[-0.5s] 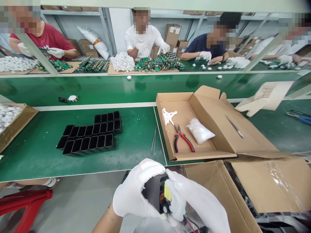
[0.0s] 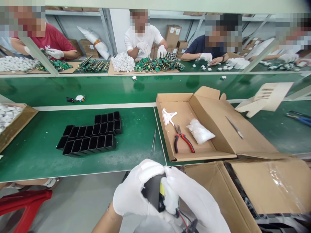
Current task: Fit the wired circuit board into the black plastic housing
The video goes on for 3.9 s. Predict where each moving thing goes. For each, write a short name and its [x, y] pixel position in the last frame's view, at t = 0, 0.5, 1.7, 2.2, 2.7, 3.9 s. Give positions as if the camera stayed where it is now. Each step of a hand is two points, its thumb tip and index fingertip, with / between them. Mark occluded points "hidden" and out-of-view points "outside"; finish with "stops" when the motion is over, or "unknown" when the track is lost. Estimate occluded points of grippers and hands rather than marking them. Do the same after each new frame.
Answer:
black plastic housing: [153, 192] [145, 180] [129, 152] [131, 154] hidden [140, 151]
wired circuit board with white cap: [169, 196] [153, 179] [133, 152] [133, 153] hidden [141, 149]
left hand: outside/[167, 172] [156, 191]/[154, 164] [131, 155]/[133, 145] [130, 161]/[129, 151] unknown
right hand: [170, 213]/[171, 182] [151, 180]/[151, 151] [168, 176]/[160, 166] unknown

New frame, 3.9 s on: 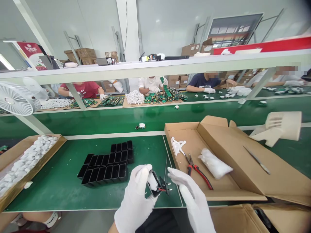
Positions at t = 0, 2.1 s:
metal tweezers: [166, 170] [159, 167]
right hand: [179, 184]/[172, 173] [163, 173]/[162, 162]

